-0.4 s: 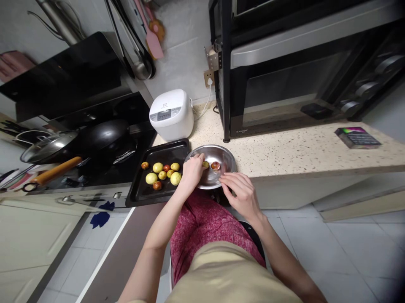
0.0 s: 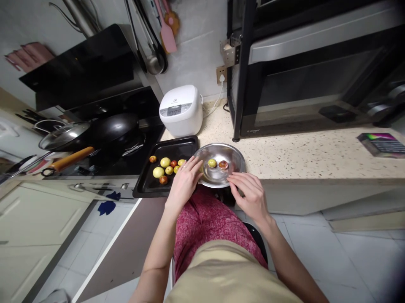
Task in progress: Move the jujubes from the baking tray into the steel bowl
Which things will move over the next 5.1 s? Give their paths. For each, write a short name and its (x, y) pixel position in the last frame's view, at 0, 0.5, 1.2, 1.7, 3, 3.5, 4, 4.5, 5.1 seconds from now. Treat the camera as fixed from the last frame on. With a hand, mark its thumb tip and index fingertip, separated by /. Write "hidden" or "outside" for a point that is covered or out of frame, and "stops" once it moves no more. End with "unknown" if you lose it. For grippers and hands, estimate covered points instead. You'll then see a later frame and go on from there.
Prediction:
red-brown mottled jujube: (163, 179) (163, 179) (163, 179) (201, 183) (214, 174) (215, 169) stops
small spotted yellow jujube: (169, 170) (169, 170) (169, 170) (169, 170) (169, 170) (169, 170) (169, 170) (170, 172) (182, 174)
left hand: (201, 173)/(204, 162) (173, 183)/(177, 171) (167, 182)/(167, 176) (200, 191)/(206, 181) (210, 192)/(215, 185) (210, 193)/(217, 185) (190, 180)/(194, 171) (171, 176)/(173, 167) (190, 169)/(190, 161)
right hand: (232, 184)/(225, 182) (230, 185)/(223, 182) (228, 184)/(221, 182) (209, 189)/(205, 179) (216, 173)/(211, 174) (217, 178)/(212, 178) (218, 178)/(216, 172) (221, 181)/(216, 176) (222, 182)/(216, 180)

